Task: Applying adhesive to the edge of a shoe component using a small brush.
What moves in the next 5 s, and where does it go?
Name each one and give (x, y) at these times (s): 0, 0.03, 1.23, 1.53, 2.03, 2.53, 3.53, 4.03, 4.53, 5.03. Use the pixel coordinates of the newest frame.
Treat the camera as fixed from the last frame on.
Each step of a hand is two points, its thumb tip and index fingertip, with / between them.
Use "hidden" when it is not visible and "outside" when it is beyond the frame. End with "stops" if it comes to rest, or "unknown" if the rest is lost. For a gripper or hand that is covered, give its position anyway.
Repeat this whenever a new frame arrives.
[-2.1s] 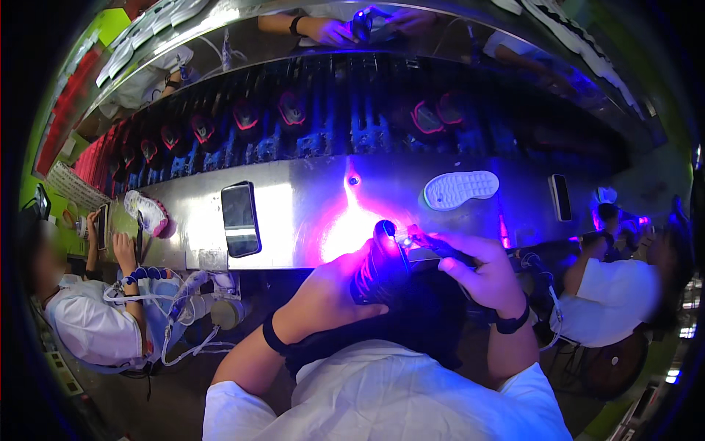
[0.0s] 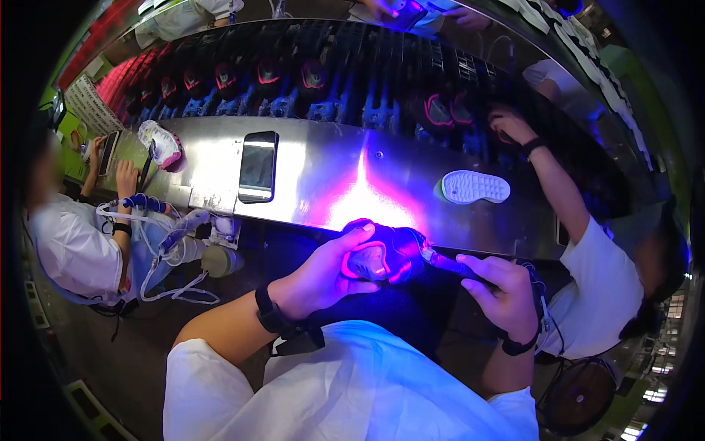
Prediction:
small black-handled adhesive brush: (449, 265) (449, 265) (454, 254) (494, 198) (527, 189) (527, 189) (527, 189) (503, 203) (509, 180) (514, 181)
black shoe upper with red trim: (382, 255) (383, 254) (391, 249) (396, 241) (456, 240) (461, 254) (448, 217) (352, 89) (323, 76) (300, 67)
left hand: (369, 231)/(390, 246) (366, 228)/(389, 243) (366, 232)/(417, 258) (371, 221)/(424, 237) (434, 214)/(469, 228) (438, 223)/(467, 235) (466, 272)/(453, 179) (367, 72)/(344, 66) (406, 64)/(394, 65) (417, 49)/(396, 47)
right hand: (465, 287)/(461, 256) (464, 284)/(460, 253) (449, 265)/(450, 240) (485, 219)/(492, 198) (505, 276)/(517, 284) (502, 291)/(511, 299) (546, 233)/(525, 204) (502, 224)/(513, 202) (508, 192)/(515, 180) (516, 193)/(524, 179)

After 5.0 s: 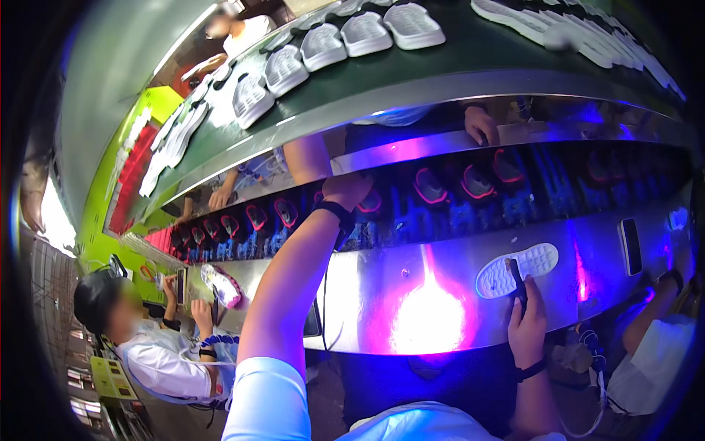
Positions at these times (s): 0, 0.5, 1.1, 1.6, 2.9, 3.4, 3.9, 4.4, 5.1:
small black-handled adhesive brush: (519, 284) (537, 288) (473, 351) (393, 365) (417, 402) (445, 414) (447, 371) (430, 351) (444, 389)
black shoe upper with red trim: (430, 185) (427, 185) (361, 349) (350, 377) (363, 382) (390, 387) (399, 348) (381, 338) (387, 395)
left hand: (374, 175)/(358, 177) (426, 163)/(419, 163) (381, 365)/(360, 330) (357, 400)/(349, 380) (375, 405)/(369, 381) (406, 397)/(396, 372) (413, 365)/(397, 325) (370, 358)/(365, 319) (384, 424)/(397, 391)
right hand: (519, 302)/(528, 281) (535, 304)/(542, 288) (465, 369)/(471, 346) (393, 377)/(391, 358) (415, 414)/(414, 395) (436, 427)/(439, 406) (446, 387)/(446, 367) (425, 367)/(430, 345) (438, 405)/(437, 383)

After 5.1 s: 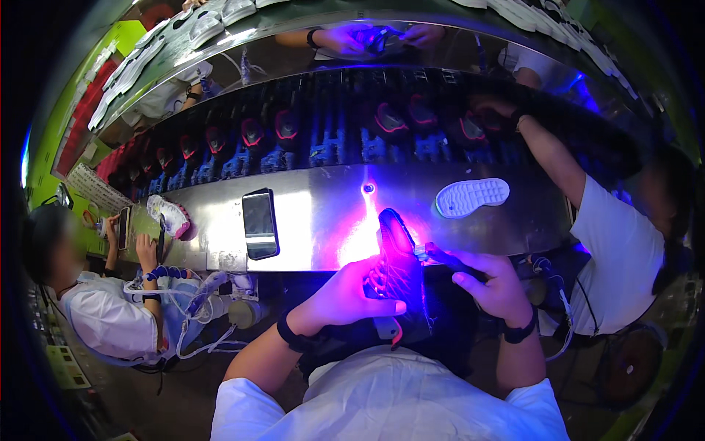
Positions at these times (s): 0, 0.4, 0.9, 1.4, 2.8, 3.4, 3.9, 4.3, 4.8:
small black-handled adhesive brush: (454, 262) (456, 271) (458, 286) (446, 301) (453, 293) (463, 298) (503, 233) (523, 200) (535, 191)
black shoe upper with red trim: (397, 276) (401, 272) (396, 263) (389, 272) (407, 281) (421, 287) (337, 139) (323, 128) (310, 117)
left hand: (403, 308)/(408, 268) (412, 270)/(413, 250) (396, 276)/(394, 248) (368, 275)/(376, 269) (366, 287)/(410, 297) (371, 283)/(411, 294) (358, 104)/(337, 106) (377, 69)/(364, 63) (403, 67)/(390, 59)
right hand: (453, 280)/(449, 254) (458, 284)/(452, 260) (463, 304)/(453, 280) (455, 319)/(446, 293) (466, 306)/(458, 282) (449, 303)/(449, 281) (502, 254)/(499, 233) (521, 215)/(520, 201) (536, 204)/(532, 191)

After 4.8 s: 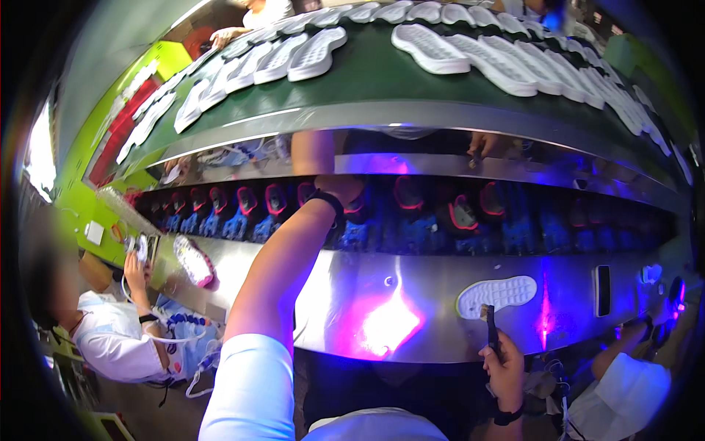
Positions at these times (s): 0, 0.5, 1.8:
small black-handled adhesive brush: (492, 332) (546, 343) (399, 383)
black shoe upper with red trim: (409, 192) (398, 193) (380, 375)
left hand: (366, 169)/(355, 158) (436, 189)/(433, 202) (352, 409)/(355, 394)
right hand: (485, 349)/(490, 330) (537, 359)/(542, 343) (397, 392)/(400, 377)

